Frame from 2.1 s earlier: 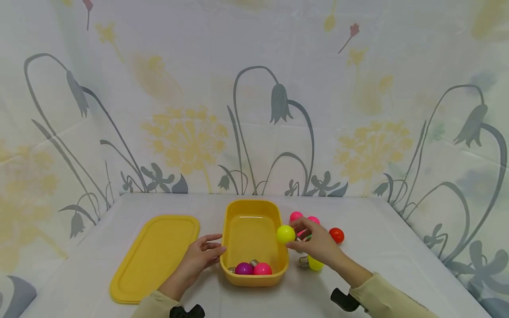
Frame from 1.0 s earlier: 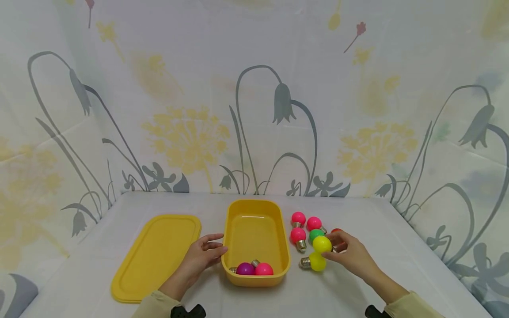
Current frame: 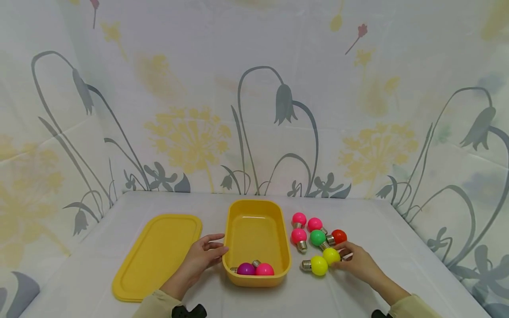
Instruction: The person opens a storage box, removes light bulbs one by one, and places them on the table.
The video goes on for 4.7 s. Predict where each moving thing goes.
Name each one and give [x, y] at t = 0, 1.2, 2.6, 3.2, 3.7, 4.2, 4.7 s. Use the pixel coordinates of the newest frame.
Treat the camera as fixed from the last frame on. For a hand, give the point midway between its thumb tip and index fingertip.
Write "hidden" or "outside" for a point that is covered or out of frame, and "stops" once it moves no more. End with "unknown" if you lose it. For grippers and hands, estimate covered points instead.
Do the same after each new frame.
purple light bulb: [245, 269] [245, 269] [245, 269] [245, 269] [245, 269] [245, 262] [253, 246]
right hand: [334, 256] [321, 232] [258, 205] [238, 237] [245, 264] [249, 260] [257, 246]

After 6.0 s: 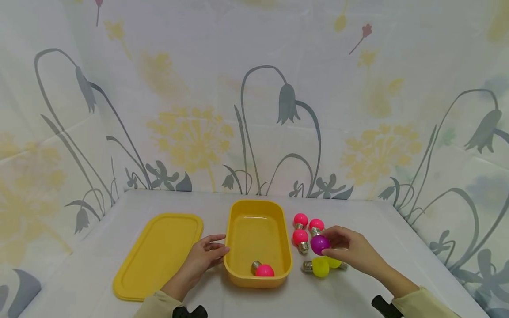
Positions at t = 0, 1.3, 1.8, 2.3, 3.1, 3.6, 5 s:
purple light bulb: [320, 243] [352, 253] stops
right hand: [322, 243] [354, 252] [351, 251] [346, 237] [315, 222] [295, 218] [248, 257]

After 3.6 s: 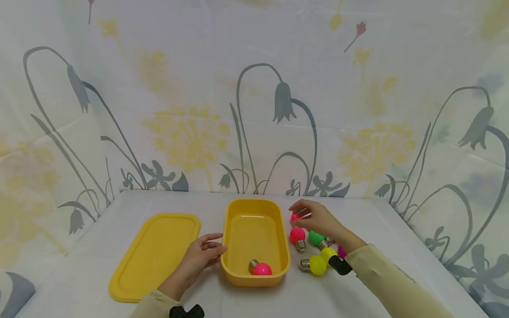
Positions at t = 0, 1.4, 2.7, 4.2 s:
pink light bulb: [261, 269] [261, 269] [269, 268] [330, 254]
right hand: [292, 217] [245, 256] [271, 257] [339, 257]

